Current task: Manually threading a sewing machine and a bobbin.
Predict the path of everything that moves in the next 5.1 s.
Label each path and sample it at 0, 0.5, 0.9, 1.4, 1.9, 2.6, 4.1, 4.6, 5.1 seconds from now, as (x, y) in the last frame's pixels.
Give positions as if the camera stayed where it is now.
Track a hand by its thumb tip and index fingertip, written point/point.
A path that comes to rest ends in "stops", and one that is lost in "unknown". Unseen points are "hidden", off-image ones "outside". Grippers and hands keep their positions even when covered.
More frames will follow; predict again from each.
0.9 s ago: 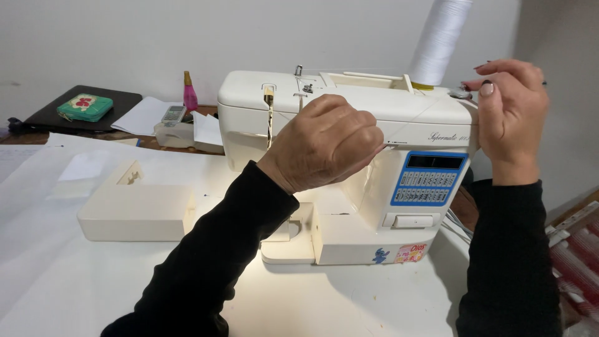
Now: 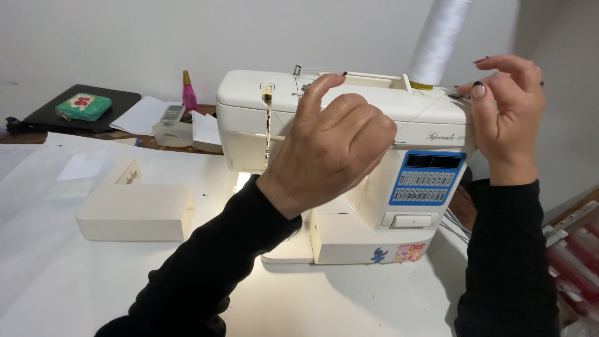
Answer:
white thread strand: (419, 112) (426, 113) (422, 110) (471, 170) (436, 147) (428, 139) (435, 147) (432, 149) (428, 146)
left hand: (387, 131)/(378, 138) (406, 187)/(401, 151) (391, 185)/(390, 142) (444, 313)/(447, 249) (440, 273)/(389, 228) (422, 237)/(379, 197) (429, 269)/(387, 223) (427, 263)/(387, 219) (425, 248)/(389, 204)
right hand: (482, 85)/(471, 97) (485, 85)/(469, 87) (486, 82)/(477, 91) (486, 84)/(468, 93) (486, 83)/(466, 90) (476, 84)/(459, 82) (483, 84)/(465, 89) (483, 84)/(479, 93) (488, 87)/(466, 87)

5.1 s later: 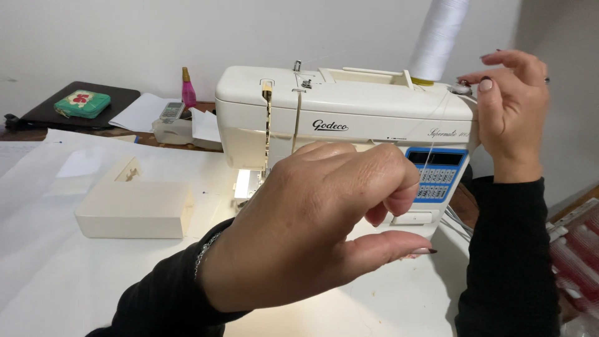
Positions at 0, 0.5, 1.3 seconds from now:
right hand: (490, 88)/(468, 87) (488, 90)/(467, 88) (485, 85)/(482, 95)

